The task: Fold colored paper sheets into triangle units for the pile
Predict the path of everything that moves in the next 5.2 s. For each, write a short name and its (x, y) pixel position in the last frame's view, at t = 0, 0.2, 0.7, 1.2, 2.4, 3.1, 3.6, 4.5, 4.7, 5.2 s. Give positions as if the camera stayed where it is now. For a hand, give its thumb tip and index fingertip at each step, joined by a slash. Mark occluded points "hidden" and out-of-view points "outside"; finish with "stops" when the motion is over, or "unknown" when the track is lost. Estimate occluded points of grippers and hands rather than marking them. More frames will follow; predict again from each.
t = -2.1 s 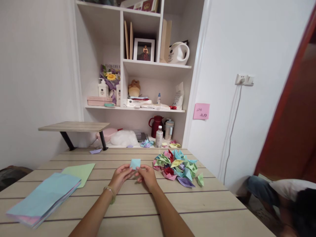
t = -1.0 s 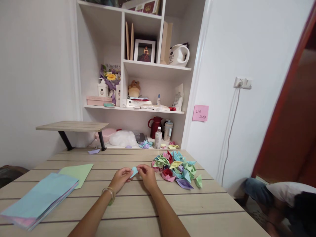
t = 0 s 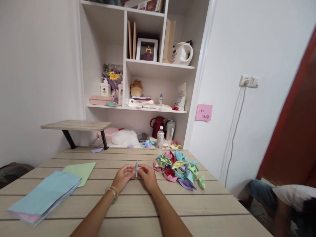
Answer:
light blue folded paper: (136, 170) (137, 167) (135, 169) (134, 170) (134, 176) (131, 171) (135, 168) (171, 149) (180, 155) hidden
left hand: (136, 173)/(134, 169) (137, 175)/(135, 168) (134, 170)/(135, 166) (136, 175)/(135, 170) (135, 172)/(135, 173) (131, 166)/(130, 168) (130, 166)/(128, 166) (130, 166)/(130, 166) (130, 167)/(131, 167) (132, 168)/(133, 169)
right hand: (137, 170)/(137, 166) (138, 170)/(137, 166) (139, 169)/(137, 167) (137, 172)/(137, 166) (138, 175)/(138, 176) (131, 176)/(133, 175) (137, 171)/(139, 168) (176, 157)/(175, 156) (178, 160)/(178, 160) (141, 169)/(138, 166)

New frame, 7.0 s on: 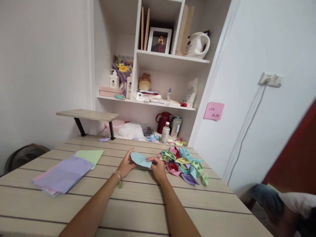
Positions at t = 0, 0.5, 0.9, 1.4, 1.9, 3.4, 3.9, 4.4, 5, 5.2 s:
light blue paper sheet: (141, 160) (144, 156) (144, 154) (139, 154) (139, 157) (140, 152) (141, 158) (142, 155) (142, 159) (142, 159)
left hand: (139, 164)/(134, 149) (138, 159)/(135, 155) (136, 156)/(129, 154) (140, 162)/(140, 154) unknown
right hand: (149, 164)/(148, 161) (152, 158)/(152, 155) (152, 159)/(156, 151) (148, 162)/(151, 149) (145, 165)/(144, 157) (146, 161)/(146, 160) (143, 166)/(144, 156) (147, 161)/(147, 156) (147, 160)/(144, 162) (147, 160)/(144, 162)

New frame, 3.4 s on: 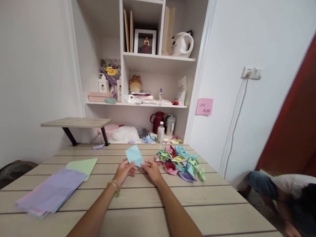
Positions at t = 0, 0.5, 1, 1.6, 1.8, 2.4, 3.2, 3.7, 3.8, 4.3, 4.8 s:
light blue paper sheet: (135, 156) (137, 162) (138, 159) (137, 163) (138, 164) (139, 168) (137, 167) (137, 167) (138, 167) (138, 172) (140, 162)
left hand: (135, 164)/(135, 162) (135, 166)/(134, 158) (135, 165)/(134, 160) (134, 163)/(134, 160) (135, 163)/(135, 160) (136, 165)/(136, 163) (134, 163)/(133, 161) (134, 163)/(134, 164) (135, 164)/(134, 163) (136, 165)/(135, 159) (138, 167)/(139, 170)
right hand: (142, 164)/(142, 164) (140, 171)/(140, 160) (143, 164)/(143, 160) (142, 163)/(140, 166) (142, 164)/(140, 166) (141, 166)/(140, 162) (144, 168)/(141, 165) (142, 166)/(142, 165) (143, 164)/(143, 163) (140, 168)/(140, 166) (144, 164)/(147, 164)

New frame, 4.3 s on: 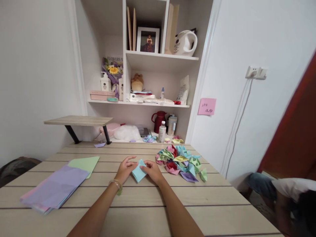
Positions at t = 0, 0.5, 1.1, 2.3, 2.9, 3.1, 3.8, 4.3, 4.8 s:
light blue paper sheet: (139, 171) (141, 161) (141, 158) (140, 169) (140, 163) (140, 162) (141, 162) (141, 166) (141, 167)
left hand: (137, 164)/(136, 158) (140, 166)/(140, 168) (138, 163)/(138, 163) (139, 166)/(138, 165) (137, 163)/(136, 162) (137, 163)/(136, 163) (137, 164)/(134, 162) (137, 165)/(135, 163) (139, 165)/(140, 164)
right hand: (142, 167)/(142, 164) (145, 163)/(149, 163) (144, 163)/(145, 164) (143, 164)/(142, 161) (143, 163)/(141, 161) (144, 162)/(141, 160) (143, 162)/(141, 162) (141, 168)/(140, 166) (143, 168)/(140, 165)

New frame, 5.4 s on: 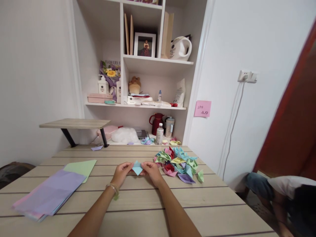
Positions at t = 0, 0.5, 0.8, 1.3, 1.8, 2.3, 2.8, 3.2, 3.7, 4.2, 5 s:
right hand: (142, 166)/(141, 167) (138, 172)/(139, 165) (141, 169)/(137, 166) (139, 170)/(136, 167) (142, 167)/(140, 164) (140, 169)/(142, 163) (138, 169)/(138, 166) (140, 170)/(140, 171) (138, 173)/(137, 174) (141, 168)/(141, 169) (140, 170)/(139, 167)

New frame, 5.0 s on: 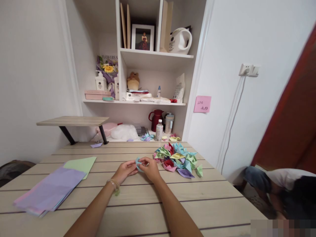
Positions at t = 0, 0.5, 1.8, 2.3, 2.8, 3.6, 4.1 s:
light blue paper sheet: (138, 164) (133, 162) (170, 141) (172, 146) hidden hidden hidden
purple paper sheet: (52, 188) (52, 188) (52, 188) (52, 188) (52, 188) (50, 187) (65, 168)
left hand: (137, 167)/(138, 163) (136, 165)/(133, 163) (132, 160)/(133, 158) (135, 163)/(136, 162) stops
right hand: (139, 166)/(138, 163) (137, 166)/(138, 159) (174, 149)/(173, 147) (173, 151)/(177, 146) (88, 187)/(83, 183) (66, 192)/(72, 191) (83, 172)/(83, 171)

